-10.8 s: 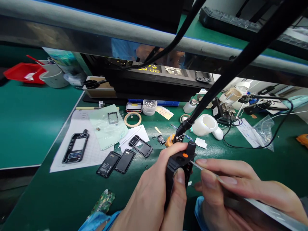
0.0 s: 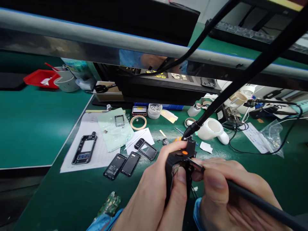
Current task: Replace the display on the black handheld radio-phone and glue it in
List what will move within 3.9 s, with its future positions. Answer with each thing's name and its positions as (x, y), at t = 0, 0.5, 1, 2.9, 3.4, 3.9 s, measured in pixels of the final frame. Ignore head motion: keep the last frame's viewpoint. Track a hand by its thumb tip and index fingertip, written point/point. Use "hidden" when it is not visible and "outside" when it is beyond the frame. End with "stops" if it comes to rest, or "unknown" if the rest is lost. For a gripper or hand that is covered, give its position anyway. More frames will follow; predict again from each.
black handheld radio-phone housing: (180, 180) (182, 180) (178, 183) (173, 183) (174, 185) (171, 185)
metal tweezers: hidden (249, 188) (235, 195) hidden hidden (234, 200)
left hand: (198, 175)/(189, 143) (198, 172)/(190, 143) (181, 200)/(174, 170) (177, 165)/(181, 141) (184, 175)/(176, 142) (172, 160)/(173, 140)

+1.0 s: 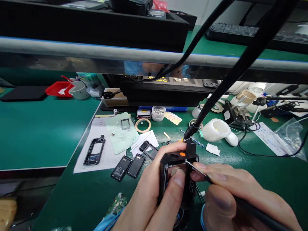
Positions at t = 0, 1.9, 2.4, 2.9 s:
black handheld radio-phone housing: (178, 185) (170, 184) (173, 186) (172, 186)
left hand: (181, 202)/(174, 172) (174, 166)/(180, 143) (182, 177)/(175, 144) (172, 162)/(174, 142)

